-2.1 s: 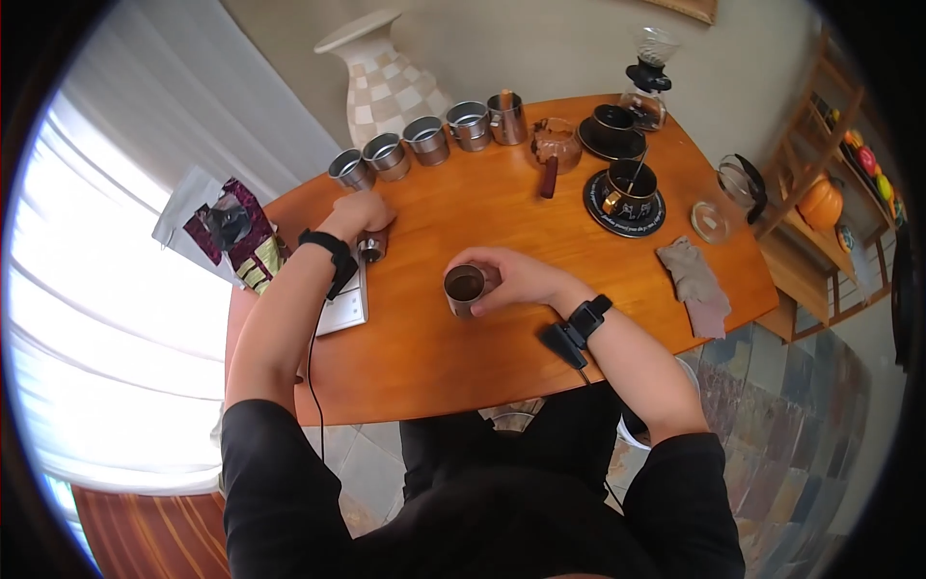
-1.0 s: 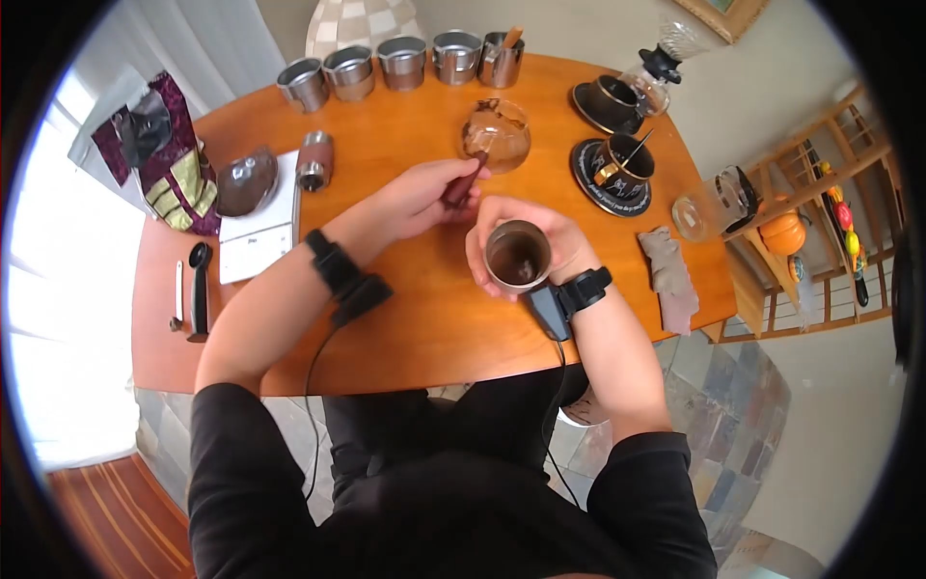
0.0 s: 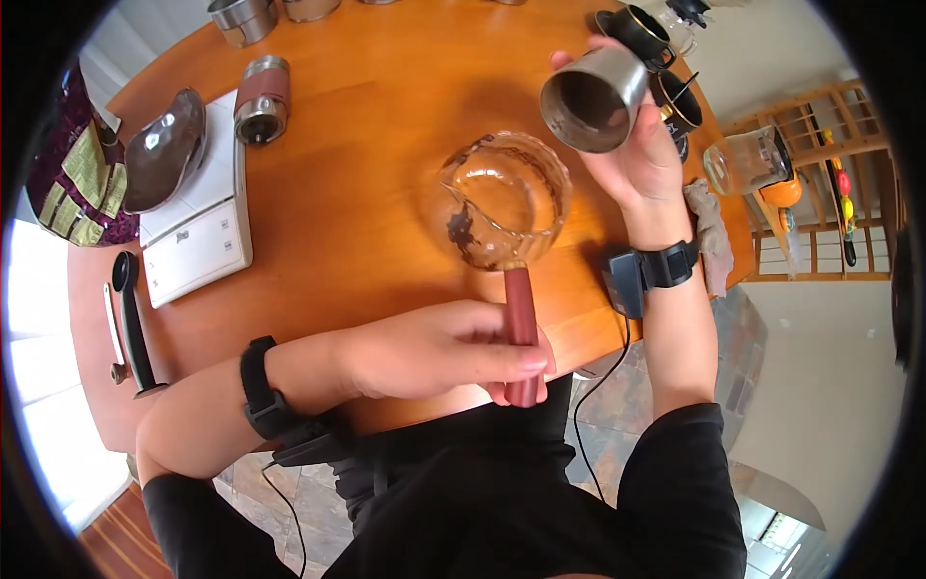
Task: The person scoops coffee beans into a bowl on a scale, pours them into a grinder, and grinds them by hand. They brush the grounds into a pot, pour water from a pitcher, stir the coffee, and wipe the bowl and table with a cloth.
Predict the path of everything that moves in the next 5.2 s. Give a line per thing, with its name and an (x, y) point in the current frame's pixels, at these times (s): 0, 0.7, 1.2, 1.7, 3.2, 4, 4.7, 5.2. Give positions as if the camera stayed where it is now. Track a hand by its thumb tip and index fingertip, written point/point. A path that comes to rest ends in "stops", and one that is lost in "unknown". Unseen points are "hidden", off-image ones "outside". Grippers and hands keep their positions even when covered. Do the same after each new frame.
steel grinder catch cup: (595, 98) (577, 134) (574, 139) (569, 148) (618, 89) outside (700, 63) (369, 243)
glass pot with red wooden handle: (503, 201) (507, 216) (512, 219) (512, 219) (508, 226) stops
wooden-handled brush: outside outside outside outside outside outside outside (816, 132)
left hand: (538, 356)/(554, 374) (536, 356)/(543, 379) (547, 347)/(536, 386) (548, 344)/(538, 385) (599, 263)/(589, 177) (603, 107)/outside (601, 262)/outside (413, 335)/(378, 179)
right hand: (656, 115)/(579, 36) (606, 169)/(582, 49) (589, 187)/(578, 53) (587, 218)/(584, 65) (660, 75)/(594, 61) outside outside unknown

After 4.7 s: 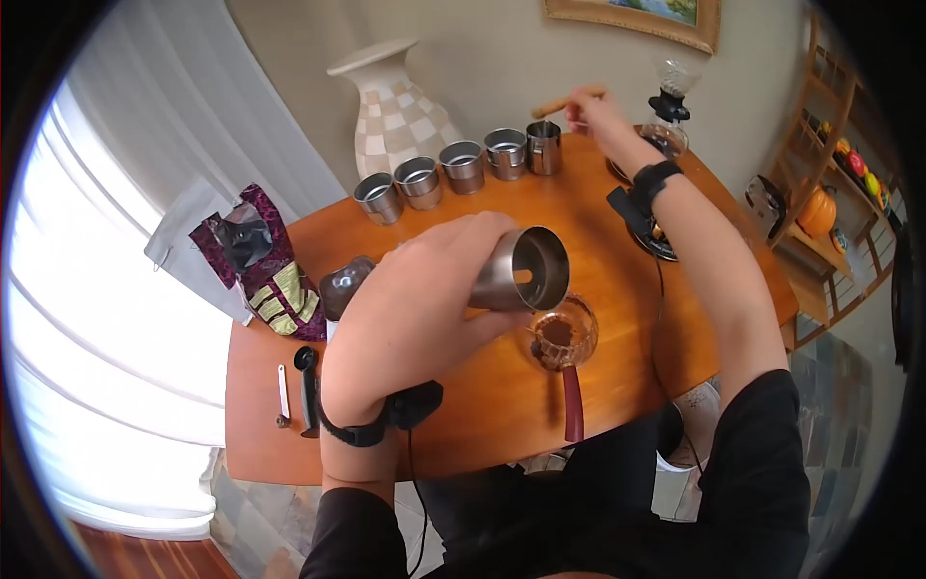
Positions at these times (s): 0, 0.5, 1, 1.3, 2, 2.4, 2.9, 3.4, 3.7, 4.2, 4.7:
steel grinder catch cup: (519, 269) (480, 335) (477, 348) (470, 343) (462, 340) (467, 341) (457, 332) (450, 341) (440, 335) stops
wooden-handled brush: (567, 101) (617, 232) (510, 368) (508, 359) (525, 334) (525, 353) (518, 344) (498, 337) (492, 340) (492, 350) (493, 338)
left hand: (515, 311)/(511, 247) (501, 376)/(482, 310) (492, 385)/(484, 320) (487, 375)/(478, 312) (484, 373)/(471, 309) (482, 363)/(474, 310) (475, 361)/(465, 304) (475, 368)/(456, 304) (473, 370)/(454, 306) (466, 355)/(448, 299) (467, 358)/(446, 299)
right hand: (566, 96)/(565, 102) (708, 166)/(674, 180) (517, 384)/(497, 377) (530, 382)/(512, 368) (541, 366)/(534, 333) (540, 364)/(514, 353) (536, 356)/(512, 349) (511, 346)/(490, 336) (500, 354)/(485, 350) (499, 352)/(481, 350) (498, 346)/(473, 341)

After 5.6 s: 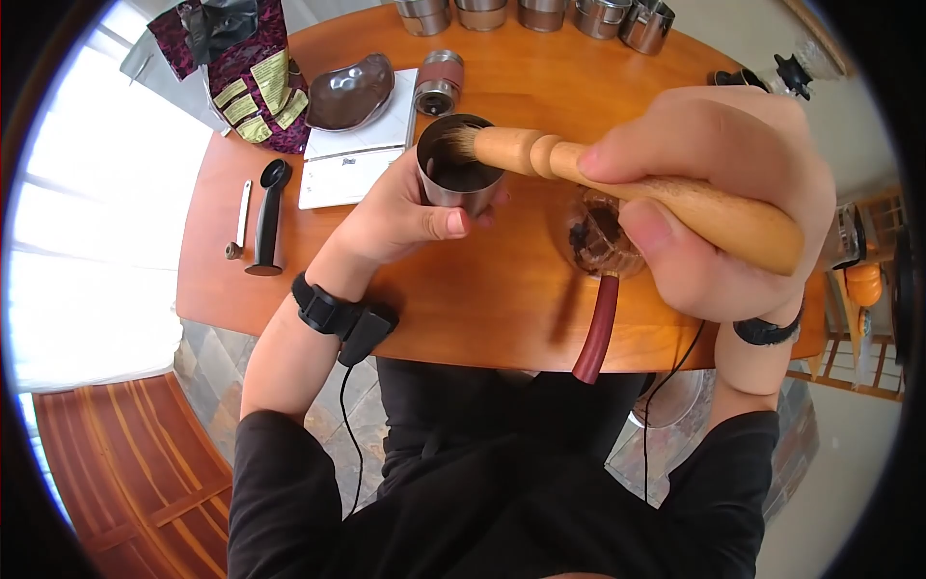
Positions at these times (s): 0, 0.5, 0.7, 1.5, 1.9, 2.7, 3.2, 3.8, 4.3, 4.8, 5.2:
steel grinder catch cup: (462, 165) (466, 166) (461, 165) (491, 176) (478, 194) (614, 149) (673, 174) (656, 207) (656, 212) (540, 151) (531, 169)
wooden-handled brush: (615, 174) (636, 169) (624, 162) (615, 153) (665, 163) (713, 119) (703, 116) (702, 118) (705, 116) (714, 148) (701, 164)
left hand: (472, 221)/(497, 149) (492, 220)/(501, 153) (469, 228)/(501, 155) (485, 223)/(499, 139) (481, 254)/(484, 145) (598, 214)/(628, 102) (653, 236)/(693, 120) (624, 244)/(681, 165) (620, 254)/(679, 164) (527, 143)/(552, 88) (504, 126)/(579, 119)
right hand: (649, 219)/(605, 165) (634, 187)/(613, 149) (614, 200)/(593, 158) (618, 170)/(599, 146) (684, 198)/(654, 159) (761, 136)/(753, 135) (754, 133)/(748, 139) (755, 134)/(748, 136) (757, 134)/(751, 138) (770, 148)/(759, 146) (761, 149)/(747, 143)

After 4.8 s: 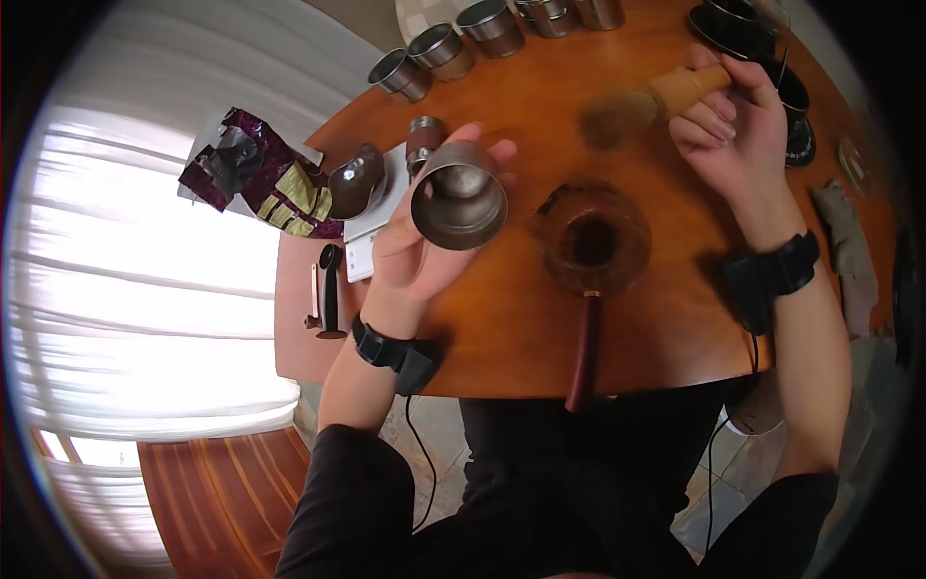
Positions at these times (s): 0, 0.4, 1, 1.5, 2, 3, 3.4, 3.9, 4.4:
steel grinder catch cup: (459, 197) (452, 218) (471, 223) (455, 182) (468, 194) (500, 201) (526, 188) (528, 184) (525, 206)
wooden-handled brush: (663, 98) (650, 125) (663, 171) (613, 142) (606, 173) (641, 137) (661, 131) (675, 139) (669, 155)
left hand: (416, 205)/(468, 129) (406, 195)/(492, 148) (412, 221)/(485, 156) (432, 224)/(425, 147) (458, 244)/(410, 152) (507, 264)/(425, 169) (514, 243)/(475, 121) (529, 244)/(486, 111) (522, 273)/(474, 140)
right hand: (725, 60)/(710, 64) (711, 67)/(684, 71) (704, 71)/(682, 84) (728, 88)/(668, 96) (628, 184)/(590, 162) (661, 126)/(624, 123) (709, 70)/(686, 98) (715, 74)/(700, 99) (707, 70)/(699, 101)

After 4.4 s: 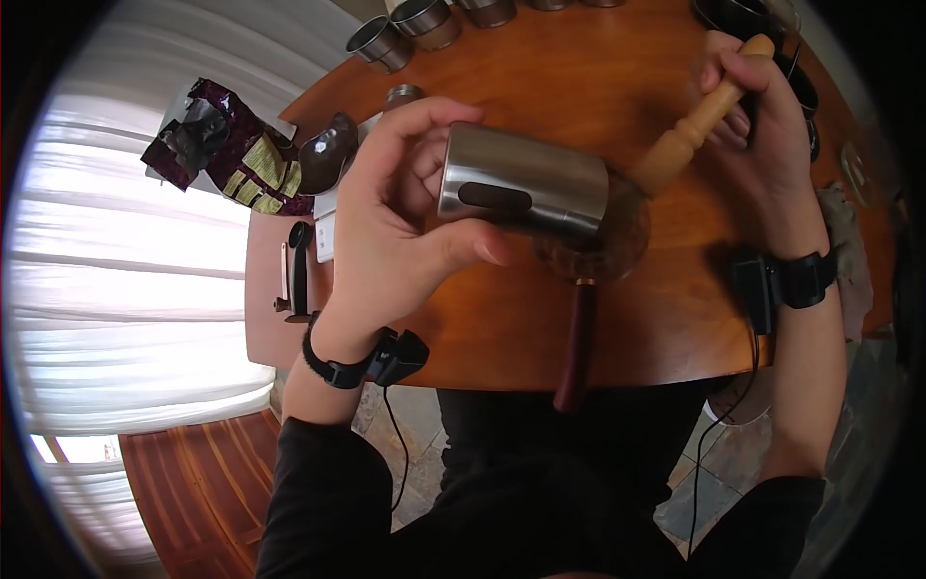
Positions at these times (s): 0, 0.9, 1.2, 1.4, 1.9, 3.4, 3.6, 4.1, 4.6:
steel grinder catch cup: (522, 182) (417, 179) (426, 189) (487, 187) (513, 160) (515, 174) (523, 183) (513, 184) (514, 187)
wooden-handled brush: (683, 138) (684, 128) (693, 142) (700, 149) (629, 113) (640, 117) (639, 110) (622, 117) (627, 123)
left hand: (517, 263)/(463, 103) (379, 146)/(502, 118) (387, 143)/(505, 126) (357, 158)/(485, 121) (517, 230)/(448, 122) (543, 249)/(442, 149) (545, 259)/(449, 151) (536, 257)/(445, 159) (536, 266)/(451, 160)
right hand: (732, 54)/(721, 84) (749, 46)/(734, 71) (761, 51)/(748, 76) (781, 57)/(765, 80) (722, 56)/(675, 60) (677, 60)/(641, 72) (658, 69)/(619, 87) (677, 53)/(630, 69) (675, 60)/(624, 87)

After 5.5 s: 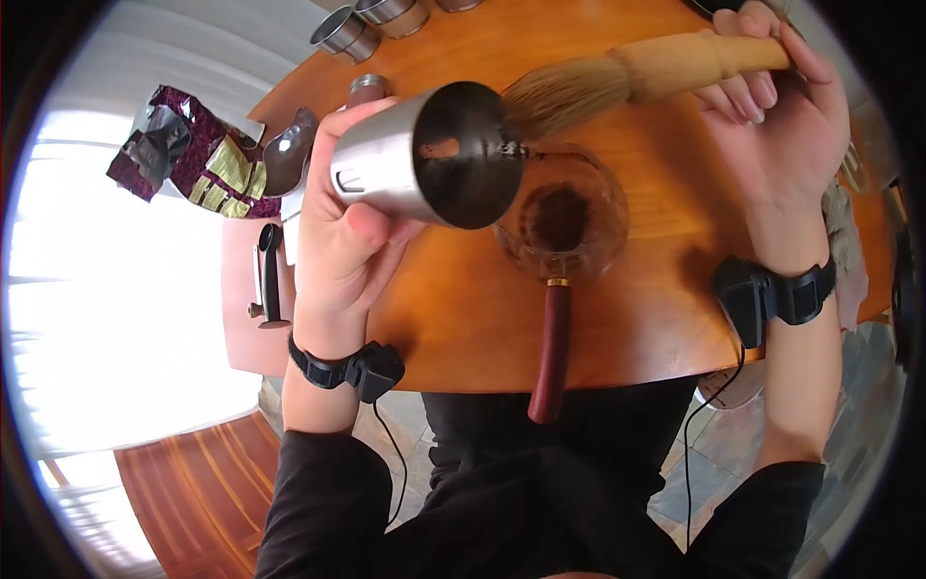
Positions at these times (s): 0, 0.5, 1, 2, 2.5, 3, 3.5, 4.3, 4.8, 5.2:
steel grinder catch cup: (428, 155) (425, 150) (411, 166) (413, 147) (443, 180) (450, 167) (419, 152) (432, 126) (448, 135) (490, 176)
wooden-handled brush: (651, 69) (660, 97) (695, 134) (642, 114) (657, 137) (646, 110) (667, 123) (676, 76) (636, 72) (641, 91)
left hand: (351, 221)/(383, 105) (365, 217)/(379, 111) (348, 220)/(362, 91) (371, 222)/(340, 97) (397, 241)/(370, 96) (406, 217)/(392, 96) (346, 187)/(375, 88) (402, 188)/(377, 110) (422, 213)/(377, 116) (472, 268)/(437, 146)
right hand: (784, 31)/(761, 38) (732, 63)/(661, 46) (704, 157)/(667, 125) (648, 126)/(610, 97) (725, 86)/(682, 108) (747, 70)/(690, 82) (742, 67)/(714, 91) unknown

